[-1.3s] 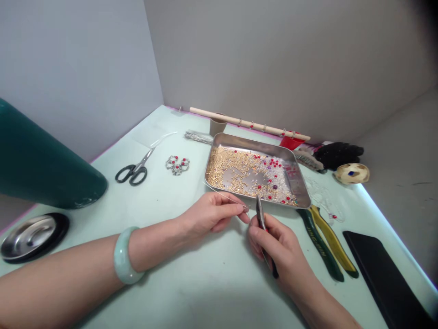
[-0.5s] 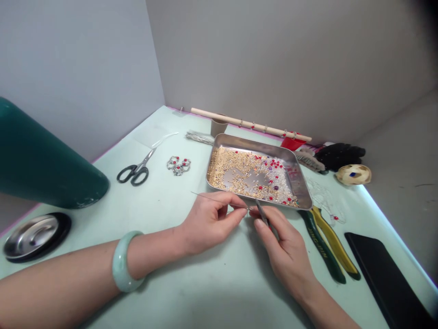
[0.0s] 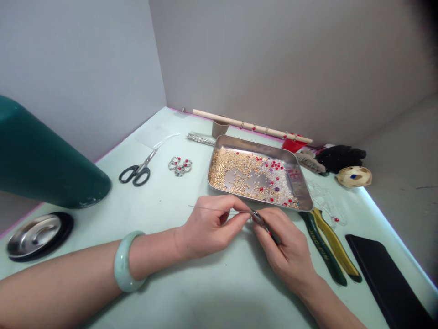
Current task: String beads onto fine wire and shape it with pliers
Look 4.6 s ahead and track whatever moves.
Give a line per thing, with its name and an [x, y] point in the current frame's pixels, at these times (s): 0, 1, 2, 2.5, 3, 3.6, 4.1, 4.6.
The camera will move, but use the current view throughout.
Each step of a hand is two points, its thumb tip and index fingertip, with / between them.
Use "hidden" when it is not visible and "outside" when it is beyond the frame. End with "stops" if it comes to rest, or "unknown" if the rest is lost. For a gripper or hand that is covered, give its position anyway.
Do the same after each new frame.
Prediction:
left hand: [247, 215]/[249, 216] [246, 218]/[245, 219] [246, 210]/[248, 211] [245, 206]/[245, 213] [245, 210]/[244, 215] stops
right hand: [257, 228]/[251, 221] [259, 227]/[252, 228] [255, 224]/[255, 229] [253, 226]/[255, 234] [253, 227]/[267, 248] [253, 228]/[257, 245] [252, 227]/[264, 247] [253, 227]/[265, 248]

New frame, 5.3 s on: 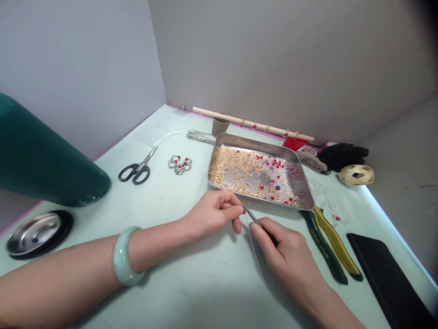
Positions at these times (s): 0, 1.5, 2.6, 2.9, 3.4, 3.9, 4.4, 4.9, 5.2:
black-handled needle-nose pliers: [264, 229] [263, 227] [262, 233] [261, 233] [260, 233] [259, 230] [272, 223] [269, 226] [260, 223]
fine silver wire with beads: [244, 207] [244, 205] [248, 207] [247, 205] [246, 204] [240, 196] [248, 214] [250, 220] [239, 201]
left hand: [248, 211]/[244, 215] [245, 208]/[242, 208] [250, 211]/[246, 206] [246, 207]/[247, 207] [248, 206]/[244, 207] [241, 195]/[238, 198] [251, 218]/[248, 220] [252, 220]/[248, 225] [240, 197]/[238, 204]
right hand: [253, 226]/[262, 245] [254, 225]/[262, 245] [254, 221]/[251, 244] [251, 222]/[250, 244] [250, 223]/[248, 244] [252, 223]/[249, 243] [259, 220]/[259, 231] [256, 224]/[257, 238] [253, 224]/[254, 230]

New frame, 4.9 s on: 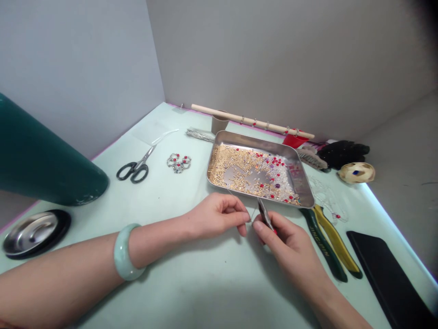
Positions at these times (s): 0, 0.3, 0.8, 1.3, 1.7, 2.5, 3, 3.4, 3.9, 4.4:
black-handled needle-nose pliers: [268, 224] [260, 221] [259, 229] [262, 254] stops
fine silver wire with beads: [250, 218] [239, 199] [246, 213] [247, 230] [250, 227] [257, 225] [255, 228] [255, 228] [255, 227] [252, 224]
left hand: [252, 218]/[248, 223] [239, 196]/[237, 202] [248, 209]/[244, 214] [254, 242]/[242, 247] [253, 235]/[245, 243] [255, 220]/[255, 228] [262, 237]/[254, 233] [257, 237]/[251, 238] [258, 237]/[254, 239] [254, 224]/[249, 231]
right hand: [256, 223]/[257, 236] [252, 223]/[254, 228] [253, 224]/[247, 223] [250, 227]/[247, 228] [250, 222]/[254, 232] [267, 212]/[267, 221] [265, 218]/[266, 227] [262, 218]/[263, 226] [262, 218]/[264, 227] [255, 220]/[254, 226]

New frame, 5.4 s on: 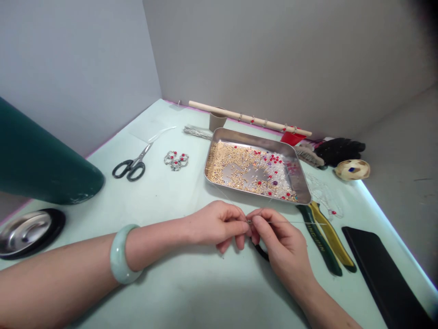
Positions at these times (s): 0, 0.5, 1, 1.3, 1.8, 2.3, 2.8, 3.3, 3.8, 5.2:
left hand: [251, 230]/[247, 238] [251, 233]/[246, 242] [249, 235]/[250, 244] [253, 231]/[249, 243] [253, 232]/[248, 243] [253, 229]/[246, 240] [253, 219]/[247, 240] [253, 233]/[249, 241] [249, 235]/[248, 238] [253, 232]/[247, 241]

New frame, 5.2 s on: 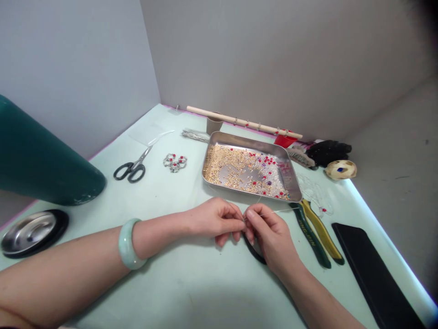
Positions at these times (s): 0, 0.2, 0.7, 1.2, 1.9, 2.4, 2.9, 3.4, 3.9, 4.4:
left hand: [248, 227]/[243, 236] [248, 227]/[243, 236] [247, 228]/[242, 235] [248, 230]/[242, 235] [248, 230]/[245, 238] [247, 231]/[241, 238] [248, 230]/[243, 239] [248, 227]/[244, 239] [250, 217]/[243, 236] [249, 205]/[245, 224]

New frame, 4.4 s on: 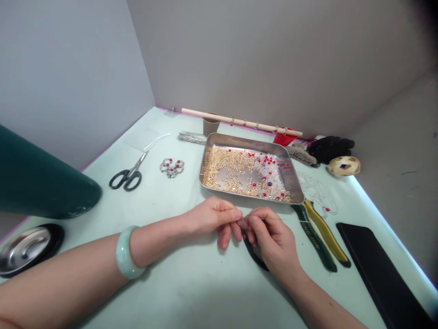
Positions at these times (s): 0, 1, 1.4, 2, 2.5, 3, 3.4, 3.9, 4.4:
fine silver wire with beads: [244, 219] [246, 228] [246, 229] [246, 242] [247, 234] [246, 237] [249, 259] [246, 260] [245, 217]
left hand: [248, 212]/[245, 231] [249, 231]/[244, 240] [251, 233]/[239, 242] [249, 243]/[238, 255] [249, 235]/[240, 246] [247, 240]/[239, 253] [249, 266]/[240, 275] [247, 277]/[237, 287] [249, 216]/[245, 230]
right hand: [251, 217]/[249, 228] [251, 221]/[251, 225] [253, 219]/[250, 228] [257, 230]/[248, 246] [264, 221]/[254, 232] [251, 233]/[248, 229] [244, 238]/[246, 240] [253, 242]/[253, 254] [249, 226]/[244, 215]

